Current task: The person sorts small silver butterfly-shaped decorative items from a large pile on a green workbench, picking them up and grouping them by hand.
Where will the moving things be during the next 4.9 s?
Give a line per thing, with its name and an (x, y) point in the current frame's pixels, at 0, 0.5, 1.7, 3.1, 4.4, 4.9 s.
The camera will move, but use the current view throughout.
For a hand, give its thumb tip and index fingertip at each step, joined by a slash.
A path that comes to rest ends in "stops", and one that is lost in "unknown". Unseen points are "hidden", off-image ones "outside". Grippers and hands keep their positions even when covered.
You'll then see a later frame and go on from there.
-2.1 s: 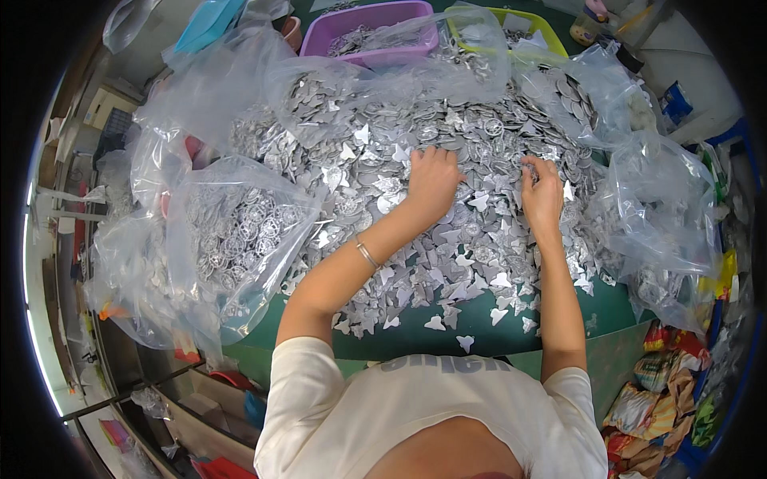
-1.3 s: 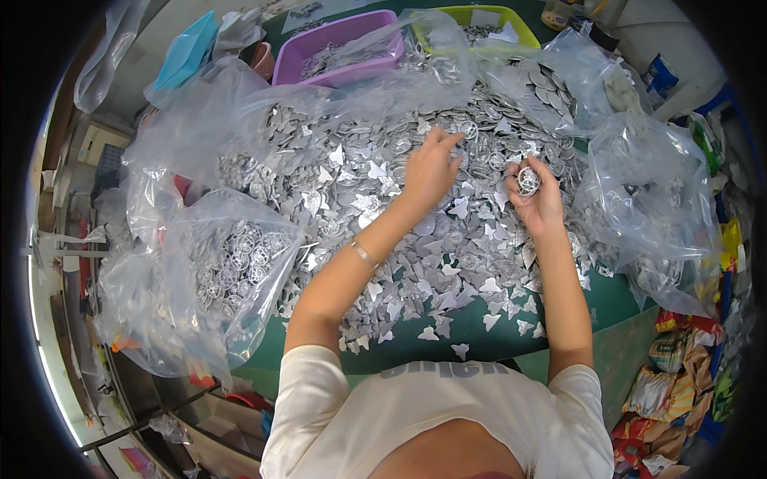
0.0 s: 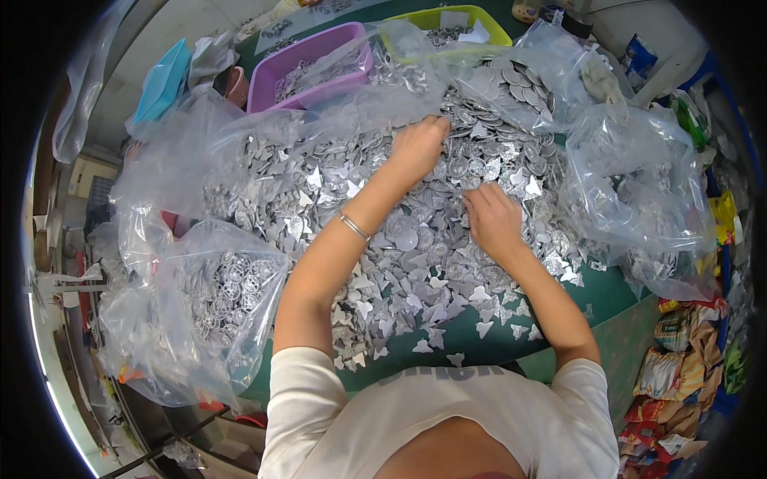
bunch of round silver openwork charms: hidden (426, 179) (438, 243) hidden (466, 299) (449, 314)
left hand: (437, 148)/(443, 129) (436, 151)/(447, 148) (445, 228)/(454, 214) (466, 172)/(465, 163) (463, 275)/(480, 273) (446, 283)/(462, 294)
right hand: (468, 208)/(469, 204) (492, 144)/(499, 140) (523, 210)/(517, 180) (522, 208)/(527, 208) (503, 259)/(510, 238) (481, 244)/(478, 234)

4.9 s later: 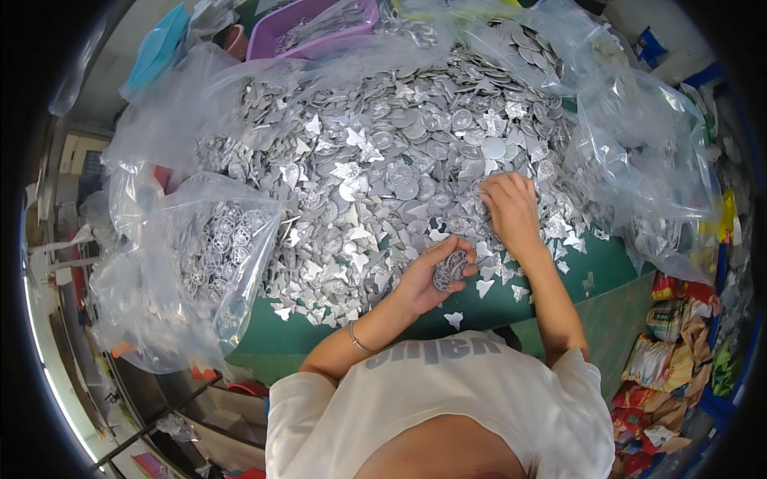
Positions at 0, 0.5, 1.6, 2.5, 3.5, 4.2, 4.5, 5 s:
left hand: (447, 236)/(464, 248) (445, 240)/(467, 239) (239, 242)/(222, 230) (409, 316)/(413, 303) (393, 332)/(395, 317) (371, 326)/(364, 309) (355, 333)/(355, 320) (380, 337)/(383, 323)
right hand: (483, 200)/(481, 189) (502, 198)/(501, 192) (466, 255)/(463, 250) (455, 320)/(453, 309) (432, 292)/(422, 276) (396, 310)/(382, 288) (420, 326)/(409, 306) (434, 319)/(427, 298)

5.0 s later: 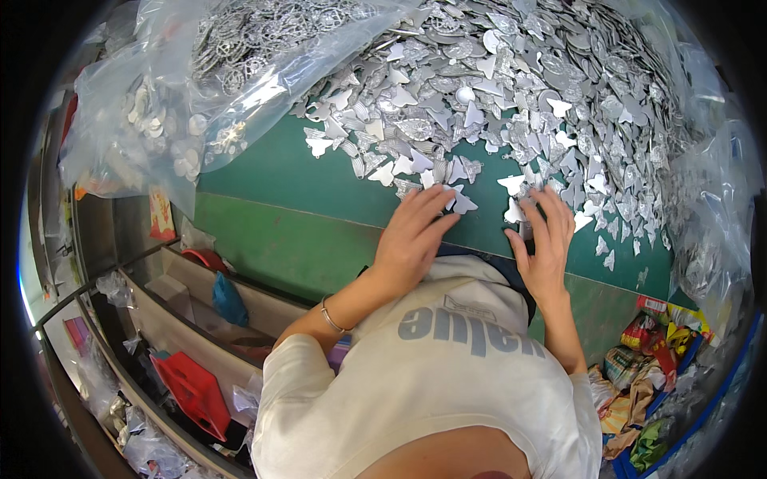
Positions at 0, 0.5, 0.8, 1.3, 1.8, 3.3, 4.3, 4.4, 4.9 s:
handful of silver butterfly pieces: hidden (485, 216) (492, 212) (475, 217) (458, 215) (450, 266) (293, 190) (253, 206) (383, 213)
left hand: (434, 229)/(452, 212) (443, 242)/(473, 222) (451, 251)/(482, 239) (462, 223)/(498, 252) (455, 216)/(491, 226) (467, 243)/(479, 257) (274, 160)/(288, 154) (239, 179)/(251, 169) (386, 180)/(401, 174)
right hand: (506, 234)/(516, 204) (506, 247)/(525, 208) (511, 240)/(526, 201) (493, 255)/(495, 216) (464, 267)/(459, 228) (476, 228)/(473, 202) (497, 219)/(494, 205) (501, 217)/(500, 202) (507, 220)/(509, 203)

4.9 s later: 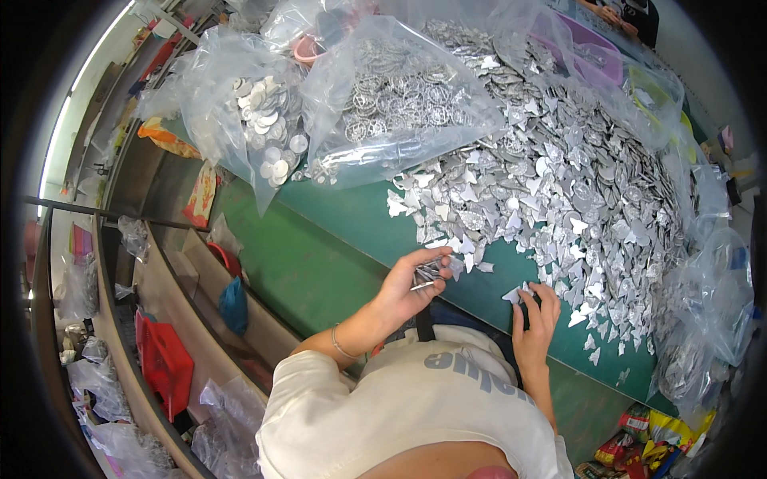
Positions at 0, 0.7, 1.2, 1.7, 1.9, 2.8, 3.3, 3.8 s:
handful of silver butterfly pieces: (427, 274) (535, 59) hidden hidden hidden hidden hidden hidden
left hand: (438, 250)/(449, 249) (520, 36)/(533, 34) (518, 245)/(538, 228) (487, 305)/(518, 293) (458, 280)/(480, 259) (460, 292)/(492, 267) (486, 310)/(512, 291) (494, 306)/(515, 287)
right hand: (518, 307)/(522, 294) (516, 305)/(518, 298) (515, 317)/(526, 297) (528, 312)/(536, 294) (555, 316)/(560, 305) (529, 311)/(532, 297) (534, 339)/(554, 321) (527, 342)/(548, 319)

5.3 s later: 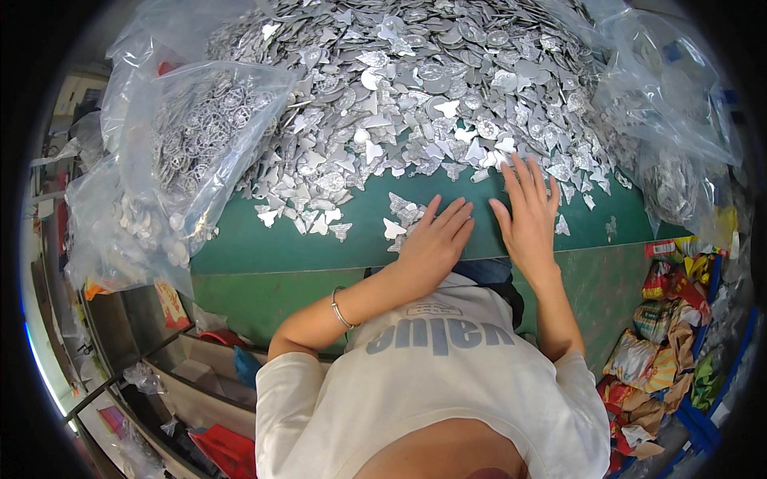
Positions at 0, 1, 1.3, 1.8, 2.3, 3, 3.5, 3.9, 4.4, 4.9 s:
handful of silver butterfly pieces: (407, 220) (443, 223) (450, 226) (412, 219) (411, 219) (411, 217) (414, 216) (420, 218) (422, 224) (424, 223)
left hand: (455, 240)/(471, 220) (434, 208)/(445, 201) (436, 225)/(456, 205) (457, 243)/(471, 227) (486, 201)/(504, 183) (457, 247)/(472, 226) (468, 236)/(486, 214) (458, 252)/(477, 236) (427, 271)/(419, 212) (423, 255)/(421, 213)
right hand: (497, 202)/(506, 171) (471, 250)/(479, 214) (485, 224)/(490, 196) (524, 198)/(537, 176) (500, 236)/(502, 218) (508, 219)/(512, 200) (515, 234)/(511, 211) (504, 227)/(498, 212) (444, 264)/(443, 205) (441, 241)/(436, 208)

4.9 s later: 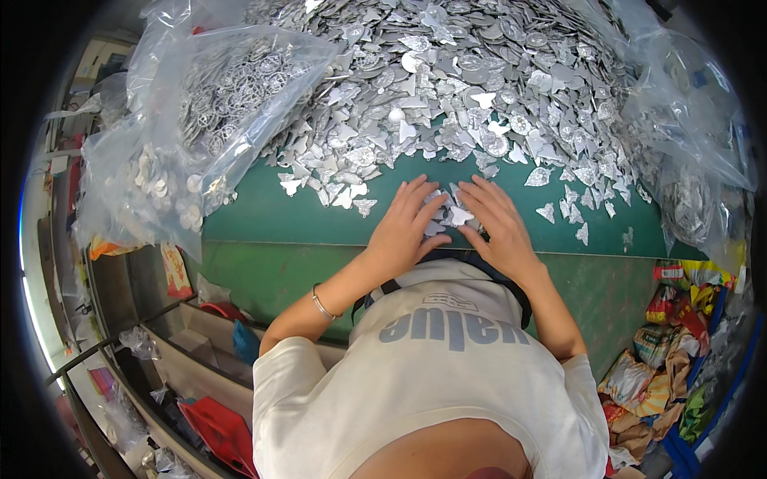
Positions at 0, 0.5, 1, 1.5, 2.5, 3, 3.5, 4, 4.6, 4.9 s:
handful of silver butterfly pieces: (446, 212) (435, 213) (431, 209) hidden hidden hidden (395, 86) outside hidden hidden
small bunch of silver butterfly pieces: hidden hidden (473, 208) (461, 222) (469, 225) (507, 166) (477, 106) outside hidden hidden
left hand: (443, 242)/(447, 199) (435, 227)/(436, 190) (439, 223)/(439, 200) (440, 253)/(439, 213) (435, 226)/(432, 217) (419, 143)/(419, 144) (389, 54)/(393, 58) outside (434, 238)/(447, 207) (446, 239)/(470, 213)
right hand: (464, 230)/(463, 196) (449, 206)/(450, 192) (479, 185)/(485, 157) (458, 257)/(452, 206) (464, 227)/(473, 220) (495, 160)/(499, 155) (450, 65)/(448, 81) outside (460, 250)/(465, 197) (497, 192)/(498, 174)

